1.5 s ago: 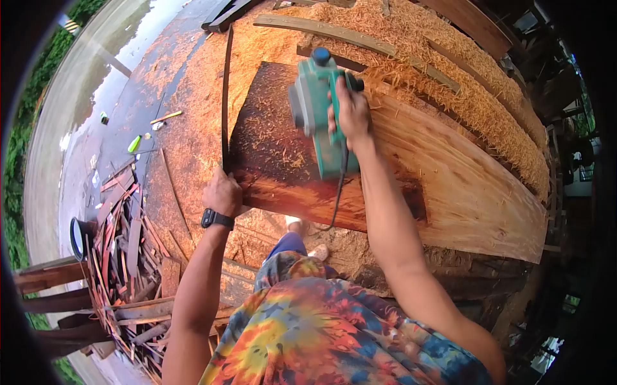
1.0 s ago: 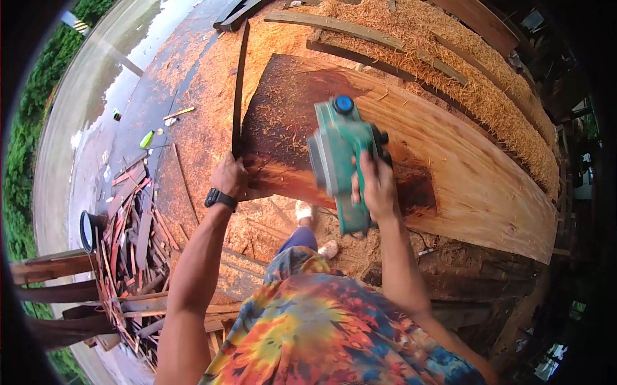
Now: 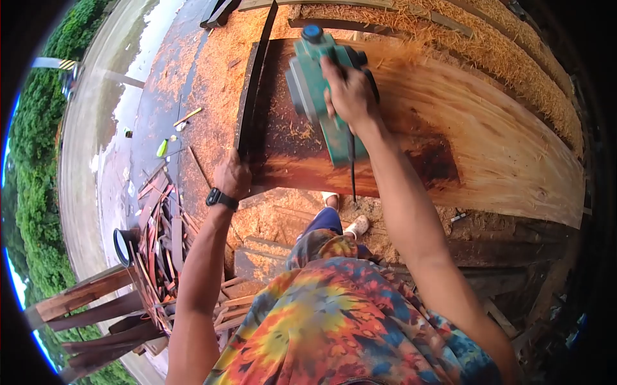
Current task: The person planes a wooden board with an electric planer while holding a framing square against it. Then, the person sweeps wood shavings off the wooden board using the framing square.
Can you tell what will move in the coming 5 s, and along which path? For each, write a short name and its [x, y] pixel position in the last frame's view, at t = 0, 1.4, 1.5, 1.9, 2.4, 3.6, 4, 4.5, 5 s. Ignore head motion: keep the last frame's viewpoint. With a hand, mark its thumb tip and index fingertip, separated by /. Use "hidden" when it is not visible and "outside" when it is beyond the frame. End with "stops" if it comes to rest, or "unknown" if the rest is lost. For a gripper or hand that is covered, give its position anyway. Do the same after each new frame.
green electric planer: [326, 91] [290, 72] [300, 95] [328, 175] [284, 78] [368, 57] [387, 119] [393, 137] [368, 67]
metal framing square: [250, 96] [236, 104] stops
right hand: [324, 61]/[324, 87] [275, 42]/[278, 62] [288, 70]/[290, 91] [335, 201]/[337, 202] [261, 51]/[276, 70] [380, 22]/[374, 45] [413, 105]/[400, 124] [425, 136]/[407, 148] [383, 24]/[375, 48]

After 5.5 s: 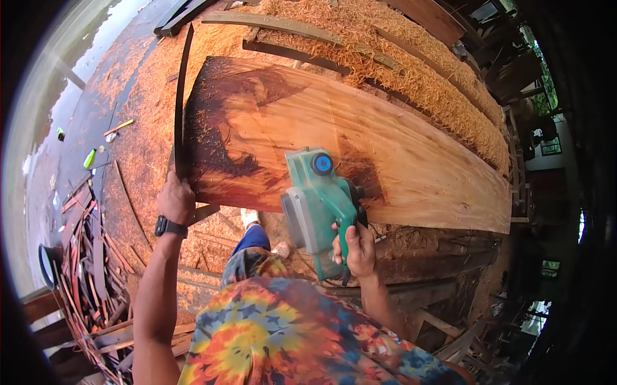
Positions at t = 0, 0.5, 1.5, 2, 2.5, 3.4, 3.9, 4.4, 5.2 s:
green electric planer: [322, 207] [303, 100] [284, 136] [272, 113] [262, 215] [147, 184] [181, 86] [142, 164] [158, 112]
metal framing square: [179, 116] [178, 117] [179, 115] [171, 135] [124, 245] [131, 232] [129, 212] [117, 225] [122, 199]
left hand: [184, 179]/[179, 178] [183, 179]/[178, 175] [186, 180]/[179, 176] [177, 191]/[172, 191] [148, 283]/[146, 282] [124, 256]/[124, 259] [124, 247]/[126, 246] [113, 247]/[115, 251] [115, 229]/[117, 227]
right hand: [354, 222]/[334, 225] [330, 71]/[317, 91] [307, 115]/[295, 135] [293, 80]/[279, 95] [281, 202]/[266, 204] [149, 199]/[155, 202] [187, 50]/[191, 69] [144, 168]/[150, 176] [164, 96]/[168, 113]

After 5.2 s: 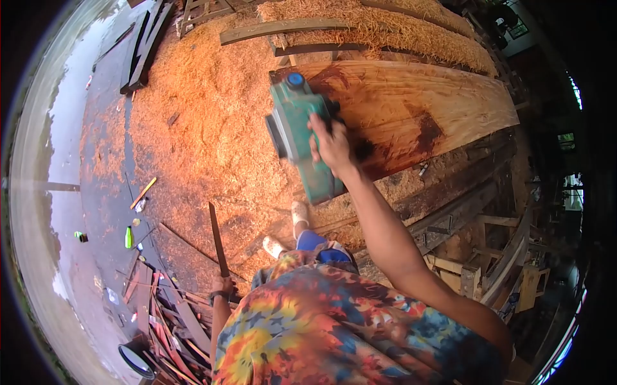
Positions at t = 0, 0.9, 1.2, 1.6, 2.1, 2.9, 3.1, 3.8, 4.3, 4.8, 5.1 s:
green electric planer: [303, 131] [347, 186] [330, 129] [323, 93] [356, 185] [344, 104] [345, 154] [317, 150] [302, 71] [368, 173] [370, 157]
metal framing square: [218, 245] [227, 269] [218, 245] [224, 247] [232, 264] [232, 249] [233, 257] [231, 255] [231, 261] [232, 268] [226, 255]
left hand: [228, 277]/[228, 274] [228, 288]/[228, 289] [229, 277]/[229, 275] [235, 278]/[234, 275] [236, 289]/[234, 291] [241, 280]/[241, 278] [242, 287]/[241, 286] [240, 286]/[237, 285] [243, 287]/[244, 286] [242, 293]/[239, 295] [231, 281]/[232, 283]
right hand: [313, 114]/[308, 129] [379, 196]/[362, 202] [354, 110]/[342, 127] [339, 62]/[329, 81] [391, 189]/[372, 195] [368, 75]/[354, 93] [376, 139]/[356, 153] [337, 136]/[327, 151] [307, 34]/[303, 56] [401, 172]/[384, 180] [403, 152]/[387, 162]

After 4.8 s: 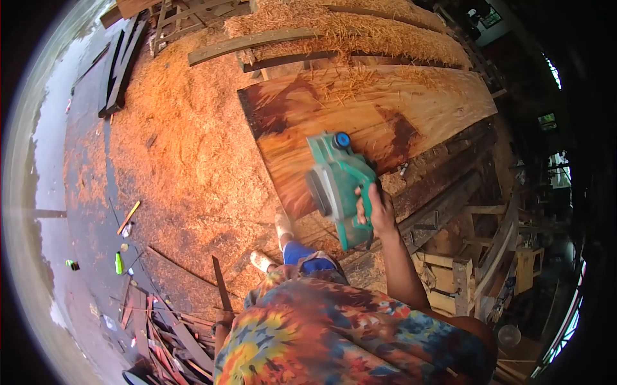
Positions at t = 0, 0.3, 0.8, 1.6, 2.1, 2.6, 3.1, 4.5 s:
green electric planer: [341, 186] [342, 170] [323, 85] [307, 175] [294, 87] [366, 173] [358, 89] [356, 93]
metal framing square: [222, 287] [214, 275] [214, 252] [221, 278] [208, 257] [191, 216] [209, 221] [207, 237]
left hand: [234, 311]/[231, 313] [222, 300]/[223, 302] [226, 286]/[225, 283] [229, 306]/[225, 304] [225, 291]/[224, 287] [205, 253]/[205, 255] [224, 259]/[223, 259] [217, 272]/[217, 271]
right hand: [374, 182]/[358, 191] [375, 162]/[360, 173] [343, 51]/[332, 70] [329, 172]/[320, 186] [303, 57]/[298, 80] [393, 177]/[375, 184] [374, 67]/[361, 85] [377, 66]/[362, 84]

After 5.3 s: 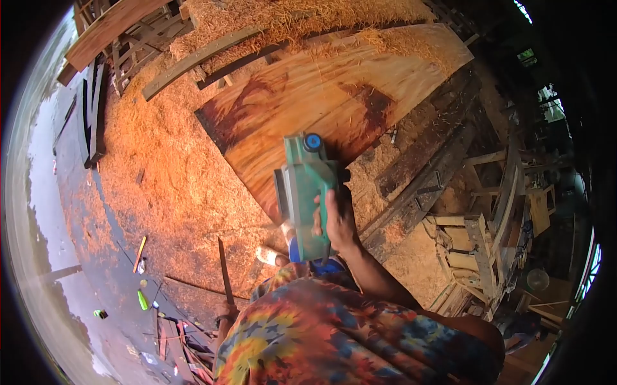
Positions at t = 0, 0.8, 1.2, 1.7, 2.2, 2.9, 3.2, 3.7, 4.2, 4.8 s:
green electric planer: [312, 194] [289, 78] [296, 148] [298, 206] [278, 124] [290, 126] [327, 210] [380, 221] [381, 167] [347, 98]
metal framing square: [226, 276] [214, 250] [216, 269] [219, 272] [210, 255] [206, 268] [163, 247] [154, 211] [224, 127] [229, 126]
left hand: [231, 301]/[229, 301] [225, 279]/[224, 279] [226, 299]/[226, 299] [222, 296]/[222, 295] [219, 284]/[218, 282] [221, 300]/[218, 298] [177, 273]/[177, 273] [168, 215]/[169, 217] [253, 171]/[234, 179] [265, 168]/[245, 174]
right hand: [333, 188]/[317, 199] [296, 44]/[291, 63] [308, 129]/[301, 145] [305, 220]/[307, 229] [286, 111]/[282, 127] [288, 108]/[288, 112] [329, 207]/[329, 205] [404, 208]/[391, 211] [400, 162]/[388, 172] [361, 86]/[354, 102]

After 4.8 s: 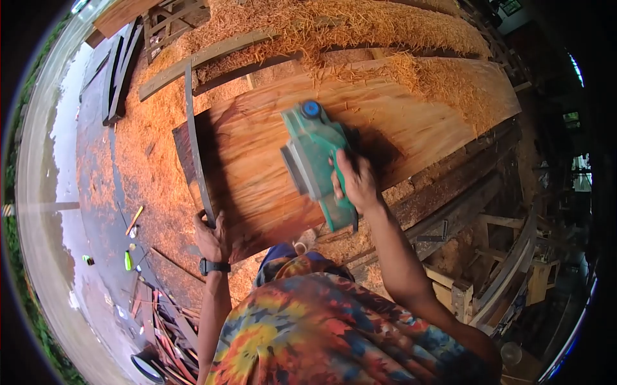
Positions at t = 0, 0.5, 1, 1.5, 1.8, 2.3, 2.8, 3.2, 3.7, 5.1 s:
green electric planer: [320, 162] [294, 103] [347, 214] [309, 125] [316, 142] [339, 231] [285, 122] [309, 193] [307, 208] [258, 189]
metal framing square: [196, 159] [198, 163] [199, 164] [199, 165] [197, 168] [197, 166] [196, 168] [196, 170] [197, 168] [180, 174]
right hand: [341, 150]/[331, 164] [303, 74]/[298, 90] [374, 207]/[357, 212] [316, 87]/[313, 110] [316, 106]/[317, 127] [356, 234]/[351, 238] [281, 83]/[286, 104] [315, 170]/[315, 183] [318, 202]/[316, 207] [261, 172]/[272, 179]

